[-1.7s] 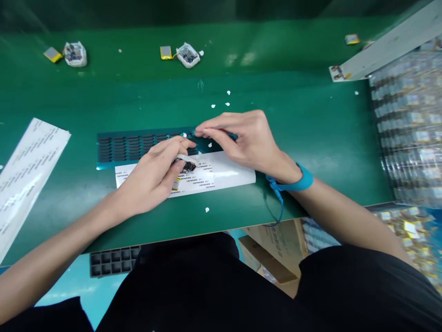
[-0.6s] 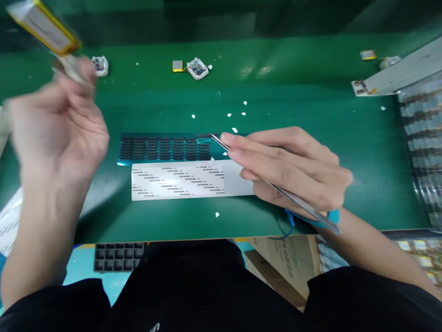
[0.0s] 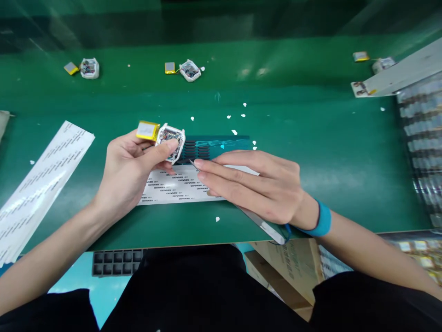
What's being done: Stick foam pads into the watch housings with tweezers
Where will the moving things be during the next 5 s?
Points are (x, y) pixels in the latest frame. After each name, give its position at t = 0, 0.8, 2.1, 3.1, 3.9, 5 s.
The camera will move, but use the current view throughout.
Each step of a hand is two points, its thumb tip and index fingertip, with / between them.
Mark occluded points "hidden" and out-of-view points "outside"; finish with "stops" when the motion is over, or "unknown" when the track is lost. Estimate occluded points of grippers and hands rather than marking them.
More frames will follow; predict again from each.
metal tweezers: (240, 205) (239, 213) (239, 197) (237, 173) (237, 188) (232, 200)
white watch housing with battery: (171, 144) (178, 156) (93, 73) stops
white watch housing with battery: (89, 68) (89, 68) (89, 68) (203, 172) (199, 170) (197, 186)
left hand: (181, 145)/(173, 144) (187, 152)/(161, 167) unknown
right hand: (210, 185)/(198, 182) (207, 191)/(193, 190) (221, 175)/(205, 171) (215, 169)/(215, 165) (209, 172)/(208, 167) (222, 178)/(209, 171)

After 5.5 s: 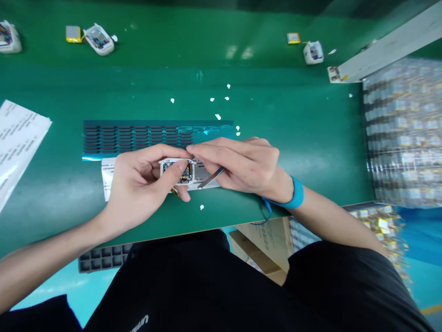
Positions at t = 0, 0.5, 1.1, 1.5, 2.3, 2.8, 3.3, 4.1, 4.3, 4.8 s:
metal tweezers: (213, 177) (203, 180) (199, 192) (211, 154) (254, 109) (238, 117) (234, 114) (256, 108) (250, 112) (250, 111)
white watch housing with battery: (177, 171) (178, 169) (180, 172) (182, 175) (194, 174) (194, 172) (194, 169) (200, 166) stops
left hand: (191, 162)/(194, 164) (191, 164)/(180, 159) (185, 168)/(181, 171) (181, 171)/(181, 174) (190, 170)/(200, 169) (189, 171)/(201, 169) (190, 168)/(202, 166) (196, 180)/(221, 144) stops
right hand: (208, 151)/(188, 149) (210, 157)/(194, 152) (203, 166)/(191, 157) (186, 166)/(187, 161) (235, 90)/(223, 147) (217, 104)/(218, 143) (209, 118)/(212, 141) (223, 110)/(225, 133) (211, 121)/(218, 143) (210, 123)/(215, 142)

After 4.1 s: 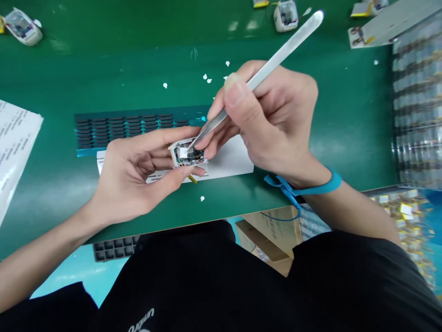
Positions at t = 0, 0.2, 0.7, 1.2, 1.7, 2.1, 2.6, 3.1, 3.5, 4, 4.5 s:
metal tweezers: (254, 82) (247, 88) (247, 87) (297, 57) (222, 102) (221, 93) (230, 151) (213, 177) (211, 183) (217, 177) (222, 170)
white watch housing with battery: (188, 153) (188, 154) (187, 155) hidden (177, 136) (174, 134) (127, 92) (128, 114) hidden hidden (56, 31)
black foam strip: hidden hidden hidden hidden (182, 120) (183, 89) (161, 102) (159, 138) (157, 138) hidden hidden
left hand: (192, 171)/(215, 129) (191, 172)/(216, 131) (193, 173)/(214, 133) (167, 141)/(184, 109) (171, 135)/(180, 132) (173, 135)/(182, 131) (132, 98)/(140, 101) (148, 121)/(130, 132) (158, 119)/(143, 122) (159, 117)/(147, 99) (78, 35)/(43, 24)
right hand: (217, 89)/(219, 115) (204, 104)/(212, 128) (203, 106)/(209, 128) (236, 66)/(226, 101) (196, 111)/(194, 124) (203, 102)/(189, 99) (201, 139)/(177, 133) (192, 166)/(173, 167) (189, 173)/(171, 174) (198, 166)/(171, 163) (205, 160)/(173, 148)

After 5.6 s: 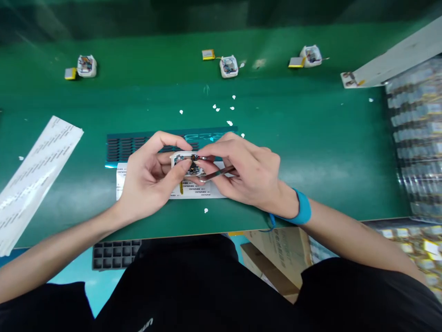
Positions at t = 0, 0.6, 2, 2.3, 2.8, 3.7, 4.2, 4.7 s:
metal tweezers: (220, 172) (220, 187) (208, 195) (208, 200) (229, 189) (200, 201) (218, 164) (258, 126)
white watch housing with battery: (186, 164) (182, 163) (181, 167) (182, 166) (179, 174) (180, 174) (183, 180) (192, 177)
left hand: (202, 162)/(191, 153) (188, 166)/(197, 149) (185, 168)/(199, 156) (186, 167)/(198, 154) (195, 170)/(199, 173) (187, 175)/(182, 172) (185, 178)/(180, 178) (193, 176)/(201, 177)
right hand: (199, 159)/(200, 158) (199, 162)/(194, 160) (204, 168)/(195, 165) (203, 175)/(192, 167) (208, 163)/(196, 164) (205, 174)/(190, 162) (184, 176)/(192, 178) (234, 103)/(228, 154)

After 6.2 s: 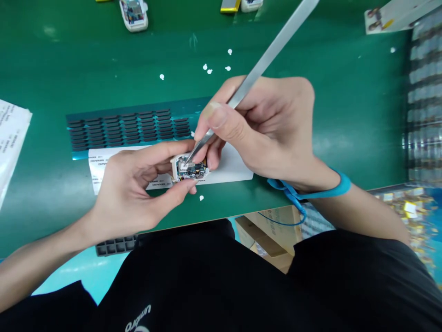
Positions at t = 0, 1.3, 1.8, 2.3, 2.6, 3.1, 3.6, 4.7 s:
metal tweezers: (252, 78) (229, 95) (222, 94) (235, 91) (261, 122) (224, 175) (216, 181) (232, 163)
white watch housing with battery: (190, 167) (184, 169) (172, 143) (178, 148) (99, 84) (129, 111) (137, 122) (142, 120)
black foam strip: hidden hidden (177, 121) (175, 93) (171, 83) (152, 130) (152, 141) (152, 140)
left hand: (192, 185)/(208, 154) (187, 170)/(205, 162) (169, 138)/(182, 135) (177, 147)/(185, 147) (112, 89)/(122, 96) (147, 118)/(129, 131) (154, 126)/(139, 139) (152, 124)/(134, 135)
right hand: (192, 115)/(205, 146) (186, 123)/(195, 145) (193, 105)/(200, 125) (202, 98)/(187, 100) (209, 113)/(190, 104) (189, 158)/(168, 164) (184, 162)/(168, 166) (188, 158)/(162, 159)

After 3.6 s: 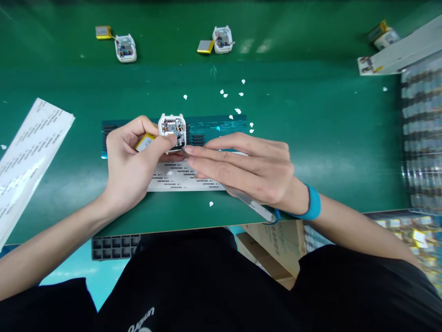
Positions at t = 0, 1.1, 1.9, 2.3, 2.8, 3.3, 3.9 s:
metal tweezers: (229, 187) (247, 173) (233, 173) (281, 111) (242, 172) (230, 178) (223, 177)
white watch housing with battery: (172, 132) (176, 130) (100, 67) (46, 23) stops
white watch housing with battery: (126, 48) (126, 48) (105, 53) (184, 115) (197, 149) (192, 154) (191, 157)
left hand: (178, 135)/(165, 145) (177, 133)/(162, 141) (111, 63)/(74, 34) (191, 110)/(173, 101) (221, 153)/(193, 137) (212, 162)/(190, 150) (211, 163)/(189, 156)
right hand: (201, 168)/(188, 171) (206, 165)/(186, 164) (202, 163)/(195, 151) (267, 124)/(229, 108) (208, 146)/(207, 141) (200, 152)/(201, 148) (212, 151)/(199, 153)

